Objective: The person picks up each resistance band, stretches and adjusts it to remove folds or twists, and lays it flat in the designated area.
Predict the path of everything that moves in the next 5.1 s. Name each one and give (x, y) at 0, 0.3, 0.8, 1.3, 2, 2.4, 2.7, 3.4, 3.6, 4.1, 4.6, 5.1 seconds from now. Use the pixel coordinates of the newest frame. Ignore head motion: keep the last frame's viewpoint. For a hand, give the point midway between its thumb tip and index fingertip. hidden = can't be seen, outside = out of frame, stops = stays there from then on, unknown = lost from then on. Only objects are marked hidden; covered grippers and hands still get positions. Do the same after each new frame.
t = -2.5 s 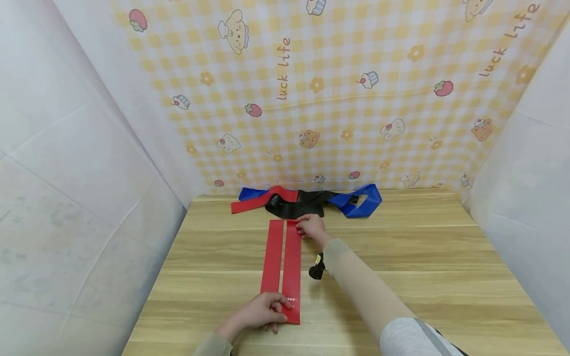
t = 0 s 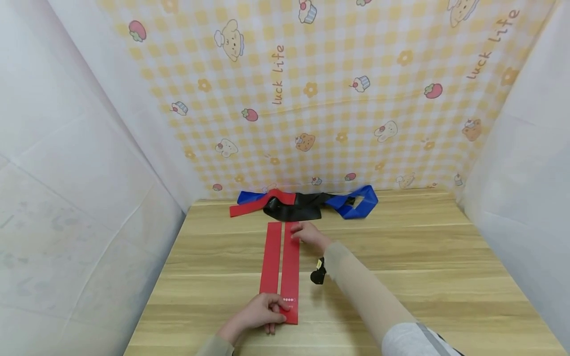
black resistance band: (289, 213) (289, 213) (289, 213) (289, 213) (289, 213) (289, 213) (289, 213) (289, 210) (290, 209) (283, 200) (277, 200) (287, 195)
left hand: (285, 319) (284, 319) (283, 314) (276, 273) (277, 231) (283, 228) (288, 226) (295, 216) (295, 210) (280, 200) (268, 184) (282, 179)
right hand: (288, 234) (288, 235) (290, 229) (312, 218) (315, 218) (313, 216) (311, 215) (299, 210) (293, 207) (283, 202) stops

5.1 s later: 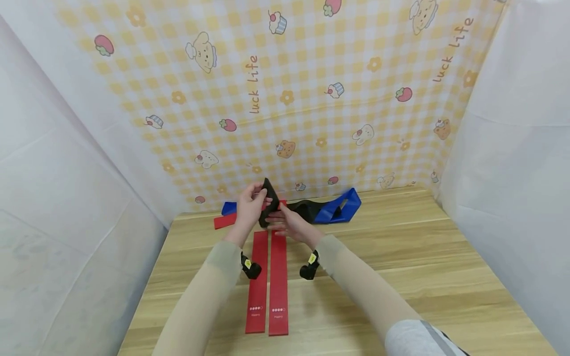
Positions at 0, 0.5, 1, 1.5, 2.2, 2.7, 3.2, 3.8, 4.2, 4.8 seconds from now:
black resistance band: (270, 202) (286, 195) (297, 205) (295, 237) (283, 266) (275, 270) (279, 267) (280, 272) stops
left hand: (263, 187) (277, 188) (282, 201) (274, 228) (259, 257) (245, 265) (232, 257) (231, 250) (236, 246) (240, 236)
right hand: (270, 210) (283, 201) (302, 211) (325, 229) (306, 248) (305, 251) (315, 260) (321, 288) (320, 298) (314, 306)

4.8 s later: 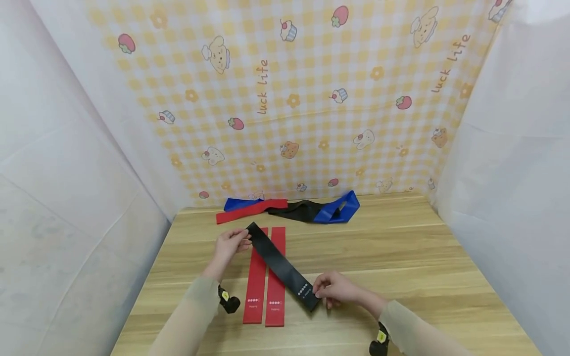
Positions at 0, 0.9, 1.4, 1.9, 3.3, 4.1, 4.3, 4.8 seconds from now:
black resistance band: (283, 269) (290, 269) (293, 268) (295, 268) (298, 271) stops
left hand: (243, 231) (265, 219) (276, 217) (284, 218) (289, 224) (290, 231) stops
right hand: (313, 299) (306, 316) (303, 317) (301, 318) stops

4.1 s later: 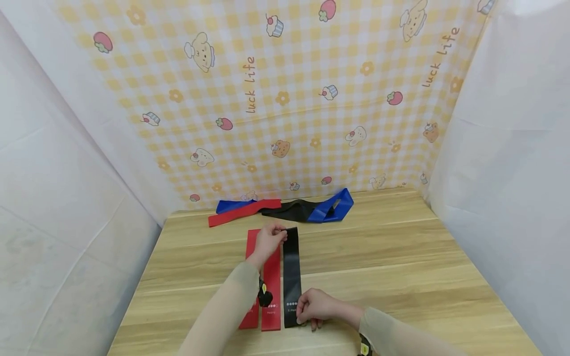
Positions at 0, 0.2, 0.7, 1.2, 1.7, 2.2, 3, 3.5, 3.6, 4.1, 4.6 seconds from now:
left hand: (283, 232) (284, 235) (282, 235) (283, 238) (285, 240) (286, 240) (286, 239) (286, 242) (287, 243) (286, 239) (289, 228)
right hand: (295, 324) (296, 324) (296, 324) (296, 323) (296, 323) (296, 323) (296, 323) (296, 324) (296, 324) (299, 307) (321, 226)

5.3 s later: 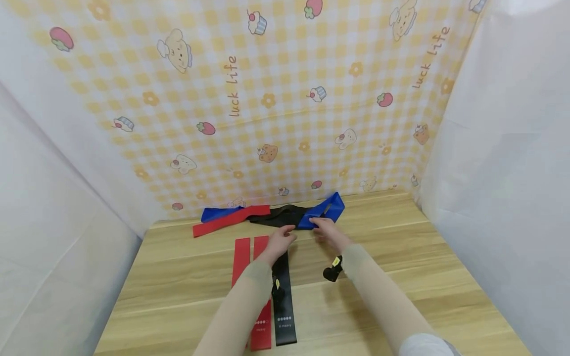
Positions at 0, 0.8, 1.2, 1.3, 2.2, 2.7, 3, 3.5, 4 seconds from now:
blue resistance band: (322, 211) (323, 210) (325, 210) (324, 209) (303, 200) (312, 200) (318, 194) (319, 193) (313, 214)
left hand: (292, 232) (302, 235) (303, 231) (302, 225) (293, 188) (301, 190) (297, 192) (284, 200) (265, 230)
right hand: (308, 221) (308, 222) (311, 223) (312, 222) (307, 199) (320, 193) (330, 185) (346, 179) (345, 197)

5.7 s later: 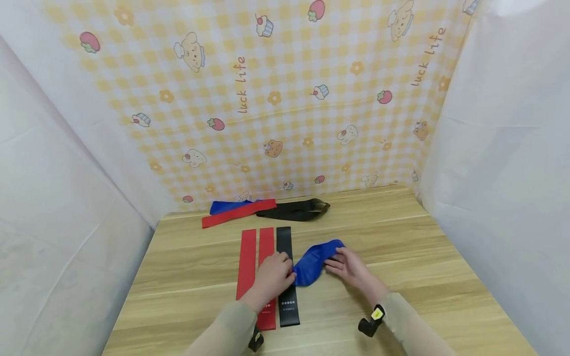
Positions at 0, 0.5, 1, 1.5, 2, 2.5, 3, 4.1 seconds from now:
blue resistance band: (314, 260) (319, 251) (316, 252) (302, 259) (296, 253) (295, 249) (293, 239) (295, 253)
left hand: (290, 277) (311, 275) (302, 266) (294, 248) (280, 236) (269, 224) (244, 221) (245, 252)
right hand: (335, 250) (331, 249) (325, 250) (311, 256) (312, 256) (318, 250) (334, 238) (341, 242)

